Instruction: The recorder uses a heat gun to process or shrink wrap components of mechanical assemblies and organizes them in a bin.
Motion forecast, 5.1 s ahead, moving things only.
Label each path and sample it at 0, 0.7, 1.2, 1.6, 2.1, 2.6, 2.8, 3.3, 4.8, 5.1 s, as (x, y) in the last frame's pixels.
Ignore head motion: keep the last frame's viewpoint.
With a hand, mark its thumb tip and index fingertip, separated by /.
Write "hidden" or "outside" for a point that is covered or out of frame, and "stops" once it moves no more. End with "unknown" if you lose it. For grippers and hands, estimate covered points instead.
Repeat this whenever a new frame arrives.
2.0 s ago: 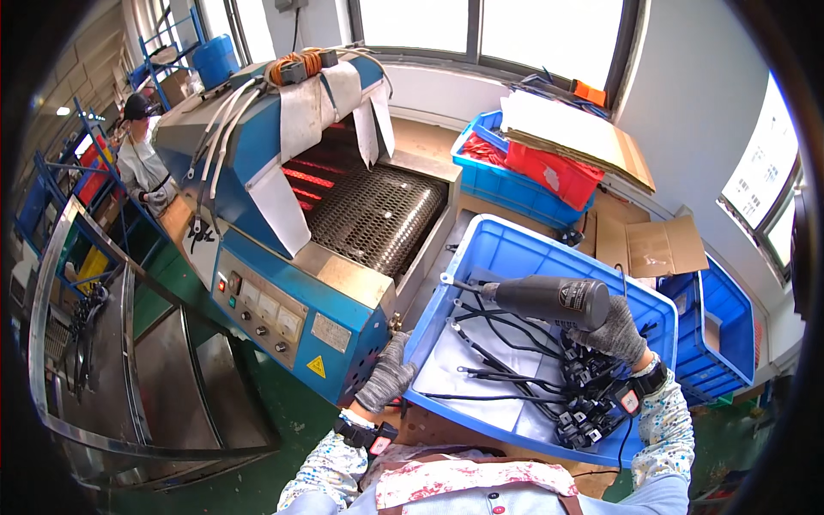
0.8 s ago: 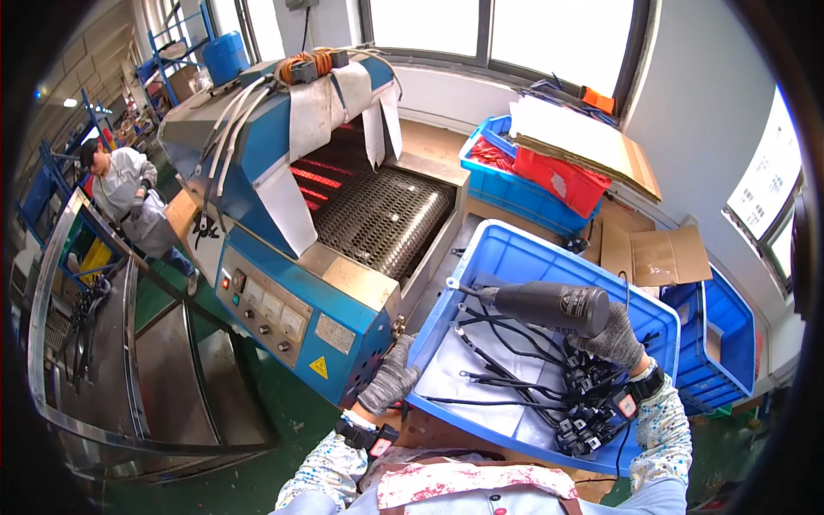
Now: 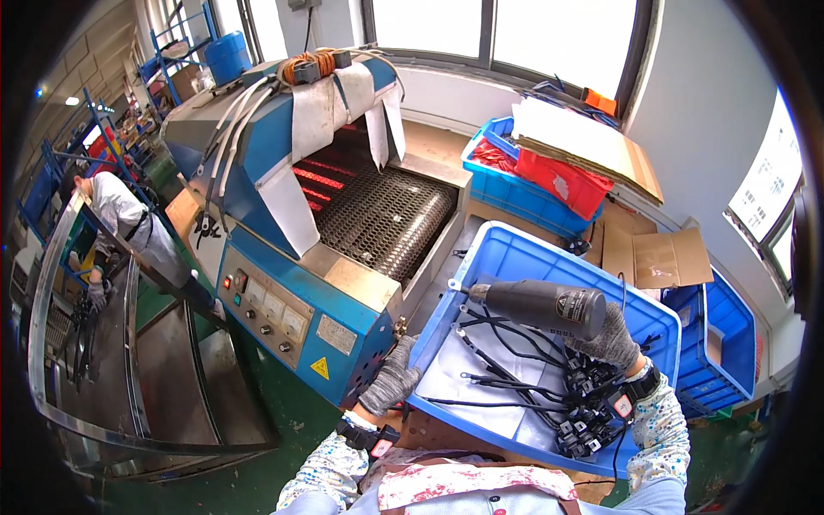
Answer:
black heat gun: (551, 306) (570, 293) (616, 191) (599, 149) (589, 137) stops
large light-blue plastic bin: (538, 346) (540, 350) (544, 346) (536, 340) (525, 331) (546, 344) (551, 350) (554, 358) (562, 364) (563, 363)
left hand: (419, 369)/(419, 341) (413, 372)/(416, 342) (412, 376)/(411, 344) (417, 383)/(413, 347) (414, 378)/(416, 337) (412, 374)/(412, 339) (411, 372)/(410, 339) (408, 365)/(413, 338) (384, 379)/(385, 349) (392, 381)/(395, 353)
right hand: (566, 346)/(568, 324) (588, 318)/(591, 307) (636, 222)/(641, 206) (611, 158)/(611, 146) (529, 284)/(528, 278) (491, 348)/(496, 339) (502, 348)/(504, 333) (666, 374)/(675, 377) (653, 370)/(663, 371) (653, 370)/(663, 371)

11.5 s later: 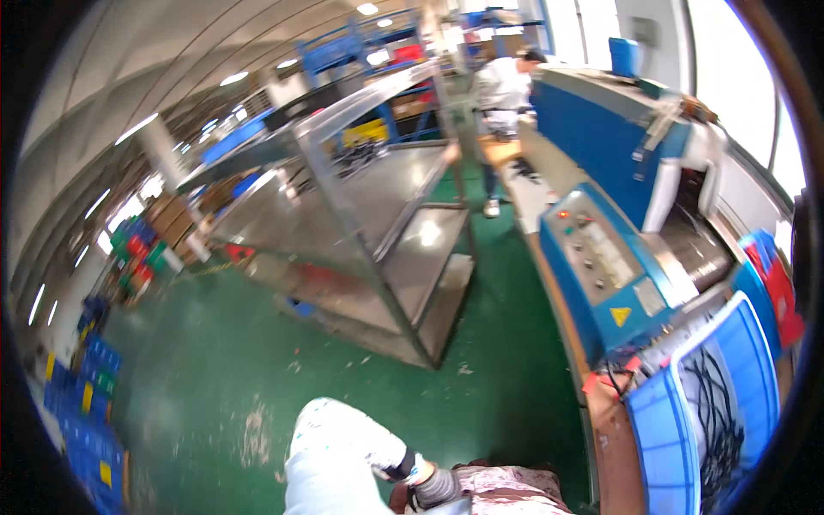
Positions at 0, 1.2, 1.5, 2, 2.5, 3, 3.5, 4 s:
large light-blue plastic bin: (706, 412) (710, 435) (707, 437) (706, 435) (722, 405) stops
left hand: outside/(482, 506) outside/(465, 512) outside (446, 509)/(471, 508) (546, 435)/(560, 435) (630, 343)/(606, 339) (625, 350)/(608, 340) (631, 349)/(619, 351)

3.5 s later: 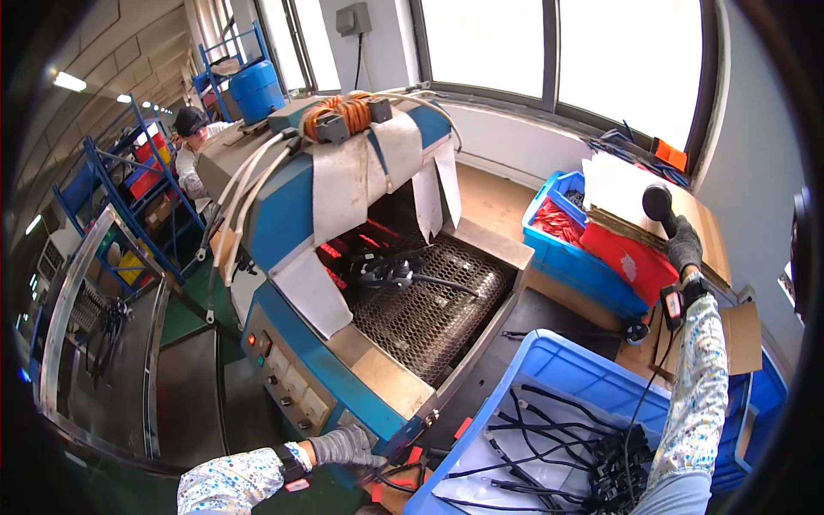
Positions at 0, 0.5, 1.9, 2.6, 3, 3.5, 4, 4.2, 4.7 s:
black heat gun: (659, 206) (576, 295) (541, 320) (545, 326) (553, 332) (565, 350) (555, 359) (542, 358) (593, 308)
bunch of black cable assemblies: (389, 273) (389, 273) (389, 273) (389, 273) (389, 273) (389, 273) (424, 287) (431, 290) (435, 291)
left hand: (379, 464)/(359, 456) (381, 467)/(374, 468) (400, 394)/(406, 401) (403, 394)/(410, 401) (398, 387)/(404, 384) (398, 337)/(401, 311) (423, 322)/(435, 272) (428, 321)/(439, 268) (428, 315)/(430, 271)
right hand: (673, 240)/(676, 224) (589, 339)/(599, 322) (561, 361)/(566, 347) (564, 365)/(571, 350) (570, 374)/(578, 353) (588, 399)/(596, 365) (562, 411)/(583, 368) (548, 412)/(575, 371) (594, 365)/(611, 326)

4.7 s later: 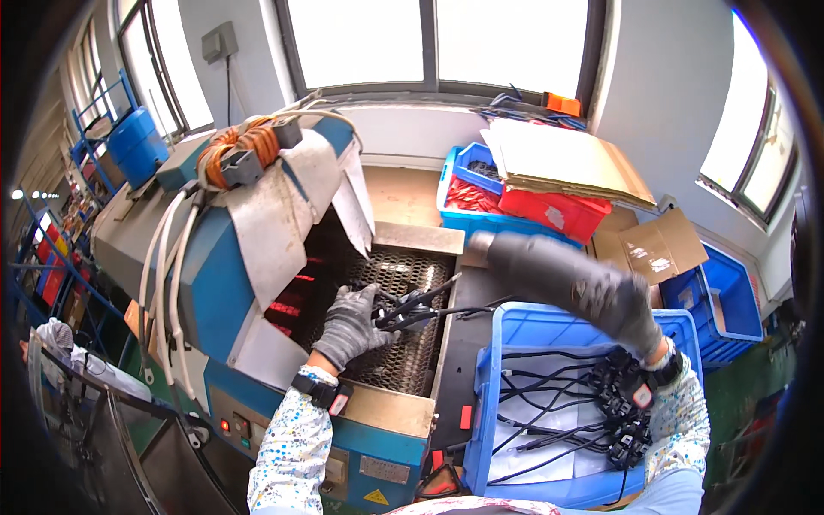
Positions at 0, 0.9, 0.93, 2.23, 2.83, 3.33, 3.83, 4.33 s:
black heat gun: (556, 273) (563, 155) stops
bunch of black cable assemblies: (393, 310) (397, 308) (400, 309) (586, 395) (610, 459) (600, 455) (583, 461) (596, 457)
left hand: (391, 334)/(375, 290) (392, 337)/(380, 307) (393, 337)/(380, 307) (423, 377)/(441, 322) (524, 428)/(537, 408) (540, 407)/(548, 389) (520, 424)/(528, 390) (508, 377)/(495, 372)
right hand: (576, 321)/(579, 283) (504, 253)/(508, 260) (493, 283)/(495, 290) (699, 325)/(678, 374) (635, 423)/(642, 432) (629, 438)/(623, 446) (623, 458)/(614, 463) (641, 460)/(636, 446)

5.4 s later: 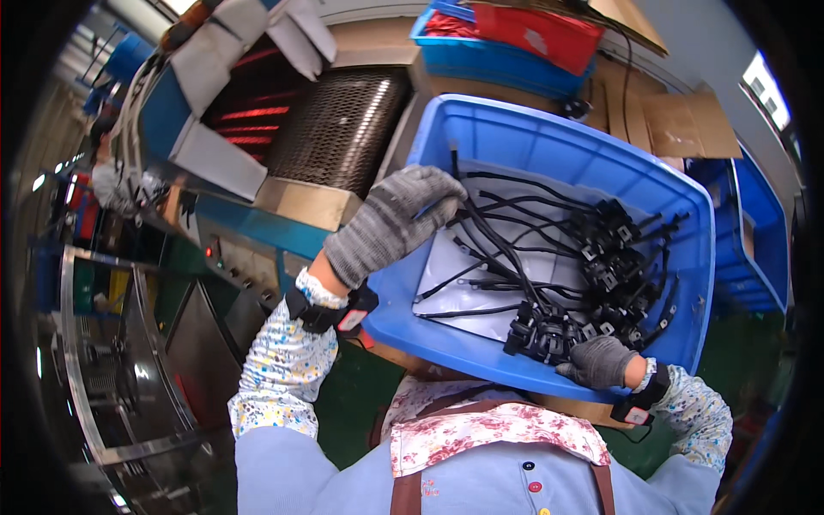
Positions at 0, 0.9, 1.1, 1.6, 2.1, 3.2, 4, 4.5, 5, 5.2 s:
bunch of black cable assemblies: (546, 335) (588, 359) stops
single black cable assembly: hidden (579, 402) (544, 425) (509, 402) (482, 358) (484, 358) (484, 362) (485, 360) (485, 358) (477, 363)
left hand: (454, 207)/(461, 195) (519, 381)/(574, 310) (525, 416)/(581, 396) (484, 428)/(485, 418) (474, 420)/(493, 407) (483, 421)/(482, 408) (482, 427)/(492, 411) (484, 423)/(492, 410) (486, 418)/(492, 402) (481, 411)/(497, 394)
right hand: (564, 373)/(585, 371) (636, 396)/(646, 404) (645, 424)/(659, 425) (616, 376)/(609, 376) (544, 438)/(547, 418) (508, 429)/(506, 409) (527, 441)/(536, 426) (506, 411)/(493, 434) (539, 442)/(544, 419) (531, 443)/(538, 422)

